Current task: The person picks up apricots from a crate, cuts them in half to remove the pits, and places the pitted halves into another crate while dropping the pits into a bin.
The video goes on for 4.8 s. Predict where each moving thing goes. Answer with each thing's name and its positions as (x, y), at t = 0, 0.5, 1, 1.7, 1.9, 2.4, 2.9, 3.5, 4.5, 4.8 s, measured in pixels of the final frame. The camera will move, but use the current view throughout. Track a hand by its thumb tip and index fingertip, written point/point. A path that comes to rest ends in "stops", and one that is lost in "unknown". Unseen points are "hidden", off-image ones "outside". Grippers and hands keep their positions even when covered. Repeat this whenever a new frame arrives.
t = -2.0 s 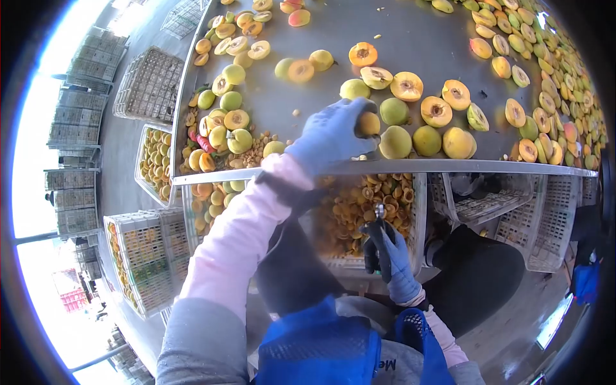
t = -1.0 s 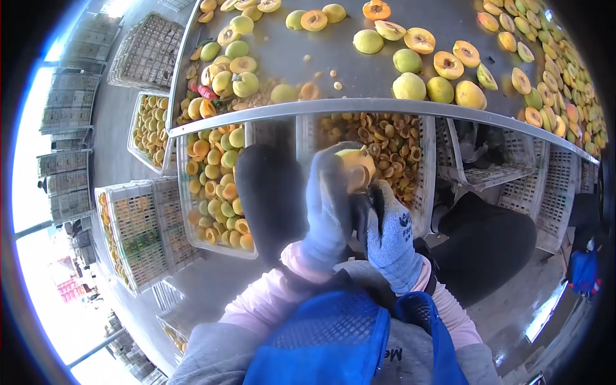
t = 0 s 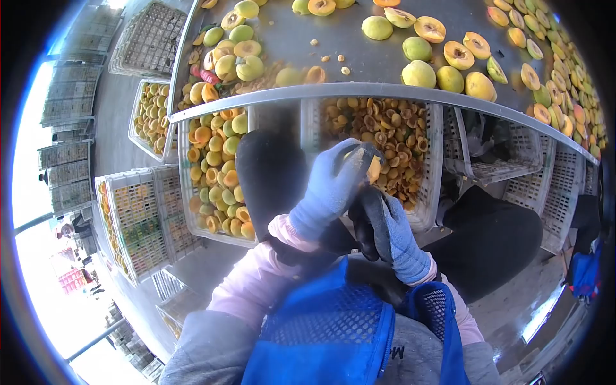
metal pitting tool with black handle: hidden hidden (372, 202) (354, 193) (345, 193) hidden hidden hidden (402, 157) (441, 141)
yellow apricot half: (370, 167) (357, 167) (371, 176) (231, 196) hidden hidden hidden hidden hidden hidden
left hand: (363, 159)/(367, 150) (359, 166)/(360, 157) (369, 164)/(372, 153) (212, 188)/(230, 179) (215, 168)/(223, 166) (244, 110)/(238, 101) (241, 121)/(235, 114) (242, 115)/(231, 106) (446, 83)/(415, 60) (435, 87)/(424, 32)
right hand: (369, 202)/(357, 206) (368, 189)/(357, 222) (381, 187)/(372, 218) (369, 186)/(348, 206) (356, 186)/(340, 208) (335, 179)/(334, 200) (342, 180)/(339, 201) (341, 179)/(339, 198) (405, 168)/(384, 177) (447, 151)/(423, 157)

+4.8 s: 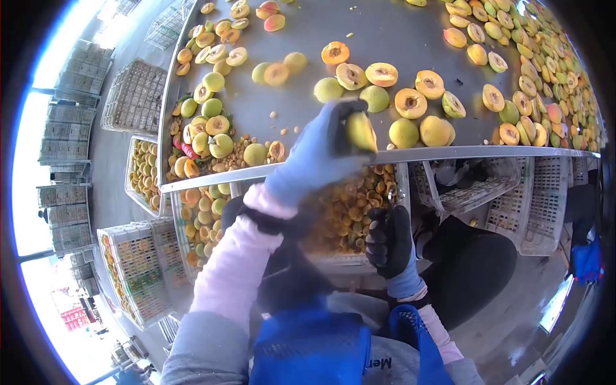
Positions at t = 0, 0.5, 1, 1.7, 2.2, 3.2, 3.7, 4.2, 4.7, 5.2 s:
metal pitting tool with black handle: (392, 199) (341, 223) (327, 241) (328, 249) (325, 252) (310, 276) (302, 289) (312, 280) (324, 263) (303, 241)
yellow-green apricot half: (361, 133) (323, 220) (317, 228) (324, 231) (316, 232) (326, 232) (315, 254) (331, 248) (301, 243) (211, 258)
left hand: (369, 161)/(357, 104) (306, 218)/(314, 204) (299, 234)/(304, 213) (315, 222)/(322, 226) (308, 227)/(312, 222) (317, 244)/(321, 229) (305, 264)/(321, 246) (314, 255)/(319, 235) (303, 269)/(277, 233) (188, 261)/(200, 249)
right hand: (398, 208)/(375, 217) (334, 246)/(341, 229) (322, 266)/(334, 243) (324, 267)/(327, 249) (318, 265)/(321, 249) (318, 277)/(309, 300) (308, 284)/(304, 308) (320, 273)/(317, 300) (336, 242)/(322, 267) (306, 241)/(303, 258)

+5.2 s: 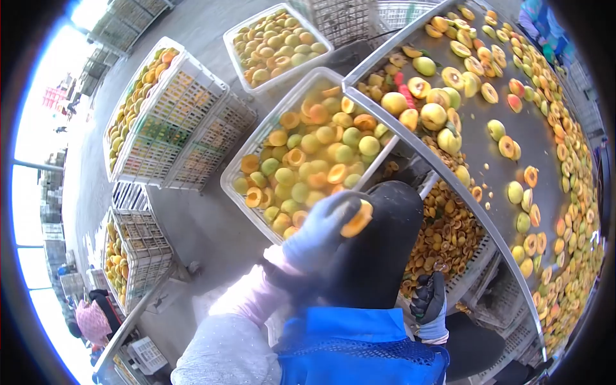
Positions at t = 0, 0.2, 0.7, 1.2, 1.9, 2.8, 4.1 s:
metal pitting tool with black handle: (438, 270) (436, 268) (433, 260) (429, 253) (469, 273) hidden hidden
yellow-green apricot half: (356, 218) (331, 174) hidden hidden hidden hidden hidden
pale green apricot half: (515, 193) (515, 193) (515, 193) (515, 193) (519, 190) (480, 277) (459, 278)
left hand: (360, 210)/(367, 202) (337, 172)/(331, 164) (305, 138)/(296, 117) (310, 153)/(297, 130) (525, 208)/(527, 190) (498, 274)/(496, 267) (467, 285)/(472, 276)
right hand: (441, 273)/(423, 282) (424, 270)/(409, 281) (407, 263)/(400, 257) (425, 261)/(408, 269) (471, 280)/(452, 285) (460, 300)/(468, 289) (476, 295)/(463, 290)

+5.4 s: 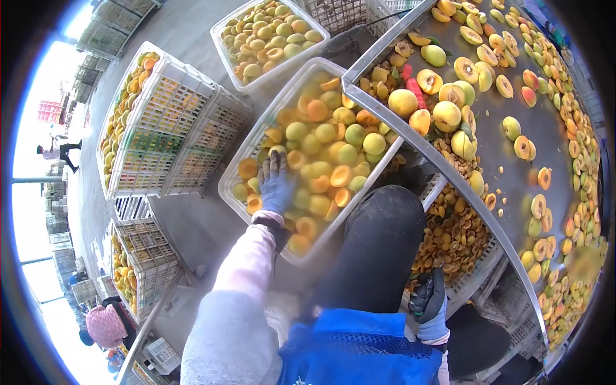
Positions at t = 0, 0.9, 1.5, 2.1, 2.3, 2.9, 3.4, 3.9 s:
metal pitting tool with black handle: (437, 267) (476, 290) (498, 303) (506, 308) (511, 302) (484, 312) (479, 307) (474, 302)
olive-yellow apricot half: (527, 260) (529, 262) (515, 300) (481, 296) (491, 293) (487, 297) (478, 297) (434, 279)
left hand: (296, 175)/(282, 154) (532, 279)/(535, 256) (530, 306)/(528, 289) (487, 300)/(507, 283) (498, 310)/(501, 289) (503, 295)/(499, 290) (492, 297)/(490, 293) (440, 267)/(444, 267)
right hand: (439, 270)/(428, 285) (484, 294)/(472, 303) (490, 317)/(484, 312) (493, 315)/(505, 305) (496, 307)/(502, 303) (477, 321)/(485, 309) (473, 320)/(457, 319) (481, 304)/(474, 317)

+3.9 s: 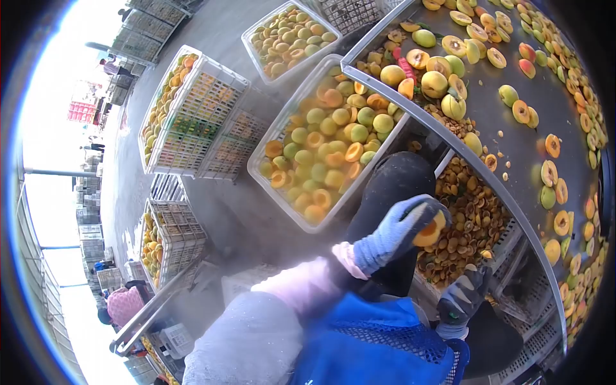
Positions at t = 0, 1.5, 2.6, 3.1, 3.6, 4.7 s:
metal pitting tool with black handle: (480, 267) (471, 265) (489, 285) (474, 270) (468, 278) hidden
pale yellow apricot half: (549, 173) (549, 173) (507, 261) (493, 256) (477, 256) hidden
left hand: (427, 205)/(436, 213) (524, 190)/(527, 173) (512, 262)/(510, 250) (496, 246)/(499, 239) (482, 254)/(480, 248) (310, 190)/(299, 171)
right hand: (489, 271)/(479, 282) (470, 275)/(452, 277) (488, 280)/(506, 268) (462, 281)/(482, 270) (478, 275)/(459, 294) (465, 259)/(446, 264)

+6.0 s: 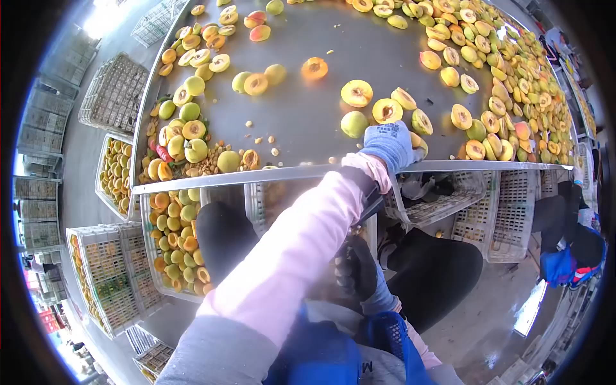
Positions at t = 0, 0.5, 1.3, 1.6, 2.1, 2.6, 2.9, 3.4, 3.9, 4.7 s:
metal pitting tool with black handle: hidden (335, 212) (279, 244) (268, 253) hidden hidden hidden (275, 238) (323, 234) (307, 233)
large yellow-orange apricot half: (416, 145) (310, 209) (261, 227) (271, 230) (258, 236) (159, 241) hidden hidden hidden hidden
orange-fleshed apricot half: (356, 93) (356, 93) (356, 93) (356, 93) (356, 93) (356, 93) (356, 93) (356, 93) (362, 93) (293, 218)
left hand: (419, 155)/(401, 143) (286, 202)/(305, 196) (241, 228)/(246, 218) (252, 232)/(256, 229) (240, 237)/(252, 233) (141, 245)/(145, 237) (179, 231)/(165, 221) (162, 222)/(152, 217) (369, 101)/(355, 82) (276, 211)/(289, 197)
right hand: (356, 235)/(342, 252) (323, 238)/(329, 214) (277, 263)/(275, 242) (274, 250)/(269, 273) (256, 258)/(240, 280) (265, 238)/(254, 263) (258, 237)/(230, 258) (286, 238)/(268, 255) (332, 231)/(313, 250) (300, 254)/(310, 228)

